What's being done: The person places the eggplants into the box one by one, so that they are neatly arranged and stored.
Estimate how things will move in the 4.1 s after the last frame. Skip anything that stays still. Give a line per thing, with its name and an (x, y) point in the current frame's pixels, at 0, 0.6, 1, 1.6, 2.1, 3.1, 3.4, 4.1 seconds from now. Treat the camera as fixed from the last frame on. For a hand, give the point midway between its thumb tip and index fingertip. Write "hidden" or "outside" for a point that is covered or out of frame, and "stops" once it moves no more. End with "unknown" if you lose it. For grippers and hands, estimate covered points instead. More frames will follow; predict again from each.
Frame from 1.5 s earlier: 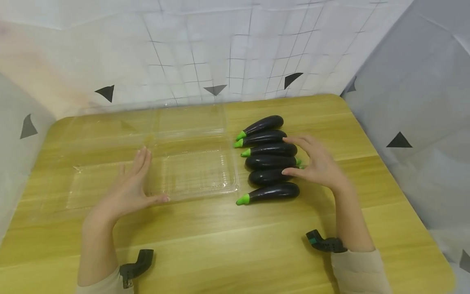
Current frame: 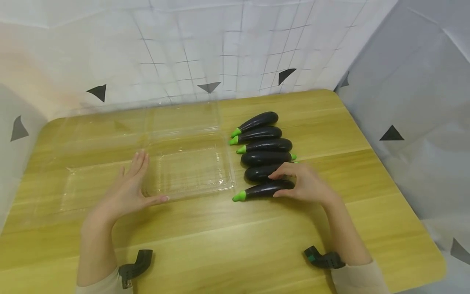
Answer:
dark purple eggplant with green stem: (267, 189) (268, 193) (273, 189) (263, 174) (252, 168) (223, 165) (212, 167) (192, 178)
right hand: (277, 189) (278, 196) (284, 191) (276, 176) (265, 170) (237, 166) (226, 168) (204, 178)

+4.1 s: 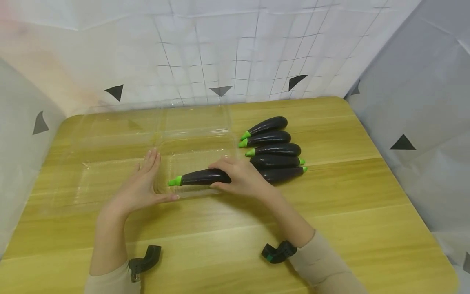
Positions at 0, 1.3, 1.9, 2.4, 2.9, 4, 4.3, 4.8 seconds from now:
dark purple eggplant with green stem: (279, 174) (279, 174) (279, 174) (279, 174) (279, 176) (278, 175) (276, 170) (266, 165)
right hand: (214, 178) (243, 175) (266, 175) (279, 174) (284, 177) (282, 178) (280, 173) (271, 168)

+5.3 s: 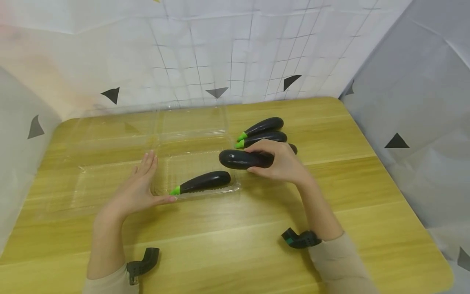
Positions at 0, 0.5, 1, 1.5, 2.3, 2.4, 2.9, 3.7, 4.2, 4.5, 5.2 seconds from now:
dark purple eggplant with green stem: (248, 160) (236, 158) (221, 157) (207, 159) (195, 168) stops
right hand: (253, 163) (242, 160) (227, 159) (213, 159) (195, 167) (195, 167) (199, 163) (225, 166) (243, 163) (252, 162) (266, 162)

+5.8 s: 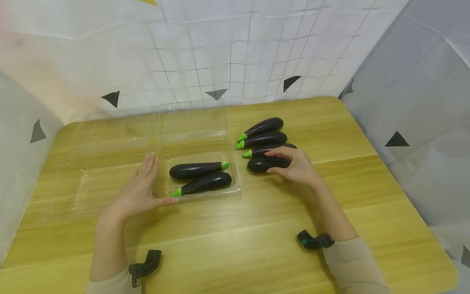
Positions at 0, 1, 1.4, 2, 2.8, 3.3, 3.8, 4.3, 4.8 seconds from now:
dark purple eggplant with green stem: (272, 164) (272, 165) (271, 161) (262, 156) (235, 151) (223, 150) (218, 151) (212, 151) (203, 152)
right hand: (272, 164) (271, 168) (272, 162) (263, 157) (237, 152) (225, 151) (220, 153) (213, 153) (204, 153)

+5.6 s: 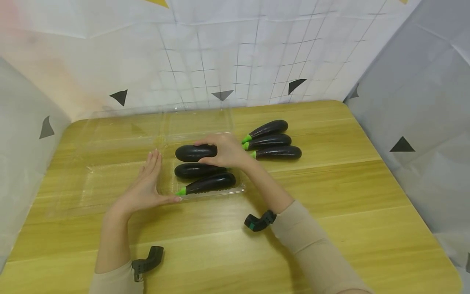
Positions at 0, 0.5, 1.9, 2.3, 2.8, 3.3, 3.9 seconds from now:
left hand: (175, 176) (176, 175) (176, 166) (176, 164) (175, 162) unknown
right hand: (201, 153) (199, 156) (222, 151) (225, 150) (229, 141) (233, 134) (236, 126)

